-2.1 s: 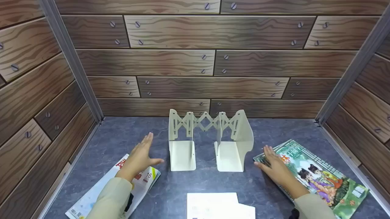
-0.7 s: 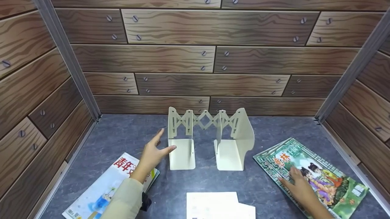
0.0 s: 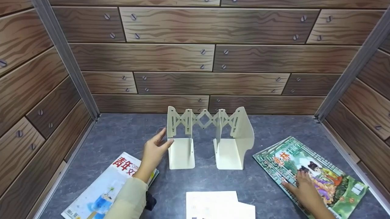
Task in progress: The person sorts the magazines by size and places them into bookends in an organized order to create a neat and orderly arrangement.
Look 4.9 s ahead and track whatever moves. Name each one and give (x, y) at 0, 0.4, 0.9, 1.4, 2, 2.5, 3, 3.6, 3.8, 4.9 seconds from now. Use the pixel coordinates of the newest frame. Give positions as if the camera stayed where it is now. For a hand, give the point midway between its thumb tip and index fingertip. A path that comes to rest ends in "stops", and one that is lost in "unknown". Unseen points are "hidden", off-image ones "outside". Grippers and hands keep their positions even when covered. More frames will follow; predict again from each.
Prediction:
green illustrated magazine: (315, 175) (315, 175) (316, 174) (317, 174) (318, 176) (321, 176) (311, 174) (305, 169) (309, 169) (300, 168)
right hand: (293, 177) (293, 177) (294, 179) (300, 189) (301, 192) (309, 190) (314, 188) (320, 190) (322, 188) (316, 186)

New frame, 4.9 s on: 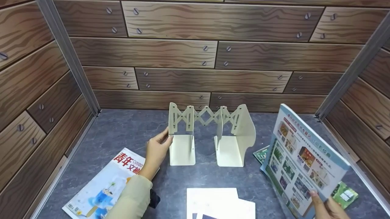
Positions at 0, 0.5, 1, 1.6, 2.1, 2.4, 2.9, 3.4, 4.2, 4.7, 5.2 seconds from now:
green illustrated magazine: (300, 166) (293, 163) (286, 159) (262, 140) (246, 132) (238, 131) (231, 133) (228, 133) stops

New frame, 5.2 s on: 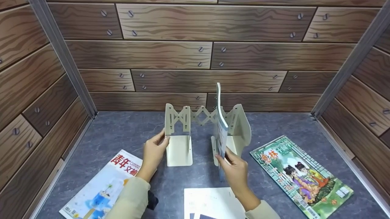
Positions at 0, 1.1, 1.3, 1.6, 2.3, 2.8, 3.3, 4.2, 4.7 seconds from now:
right hand: (224, 152) (255, 167) (264, 169) (276, 174) (287, 182) (287, 187) (288, 191) (295, 187) (300, 187)

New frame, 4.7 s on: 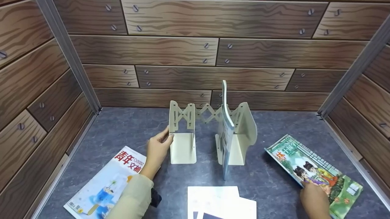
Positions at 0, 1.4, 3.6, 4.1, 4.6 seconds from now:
green illustrated magazine: (314, 173) (300, 168) hidden hidden (272, 155)
right hand: (305, 187) (315, 195) unknown

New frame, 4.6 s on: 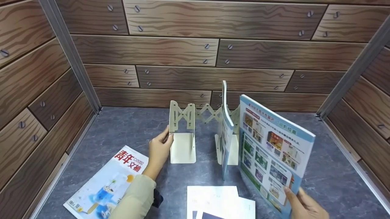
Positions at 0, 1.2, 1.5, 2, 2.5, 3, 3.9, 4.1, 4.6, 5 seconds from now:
green illustrated magazine: (271, 155) (251, 133) (246, 130) (243, 131) (239, 132) (235, 133) (234, 133) (233, 133) (230, 133) (228, 132)
right hand: (289, 189) (266, 154) (261, 150) (254, 149) (246, 153) (239, 155) (236, 159) (235, 159) (234, 160) (239, 162)

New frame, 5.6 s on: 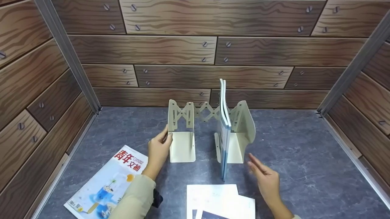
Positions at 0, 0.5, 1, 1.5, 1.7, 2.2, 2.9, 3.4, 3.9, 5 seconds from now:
left hand: (176, 132) (176, 132) (176, 132) (177, 132) (177, 132) (174, 135) (202, 177) (210, 189) stops
right hand: (253, 160) (259, 152) (257, 138) (254, 128) stops

